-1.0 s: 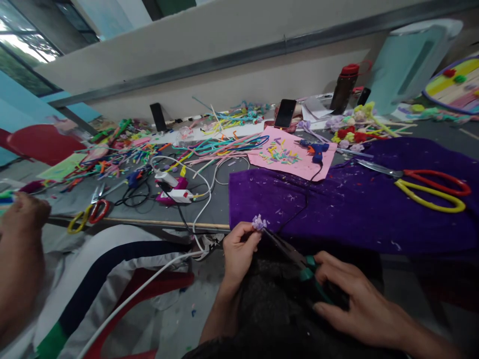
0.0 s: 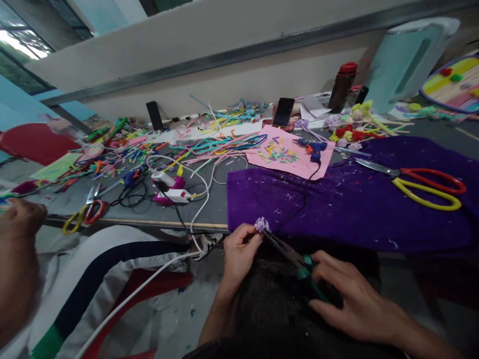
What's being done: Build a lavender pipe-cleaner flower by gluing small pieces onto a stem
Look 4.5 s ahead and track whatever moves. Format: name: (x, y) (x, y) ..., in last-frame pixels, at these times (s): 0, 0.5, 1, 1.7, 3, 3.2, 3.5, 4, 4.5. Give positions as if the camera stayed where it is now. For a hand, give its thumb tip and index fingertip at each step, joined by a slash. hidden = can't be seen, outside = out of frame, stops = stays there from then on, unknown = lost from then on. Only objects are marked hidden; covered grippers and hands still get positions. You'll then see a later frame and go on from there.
right hand: (320, 302)/(317, 292) (321, 302)/(319, 291) (322, 299)/(321, 293) (331, 295)/(333, 291) (325, 296)/(324, 290) (325, 296)/(325, 290) (323, 296)/(323, 290) (317, 293)/(318, 285) (320, 294)/(319, 289)

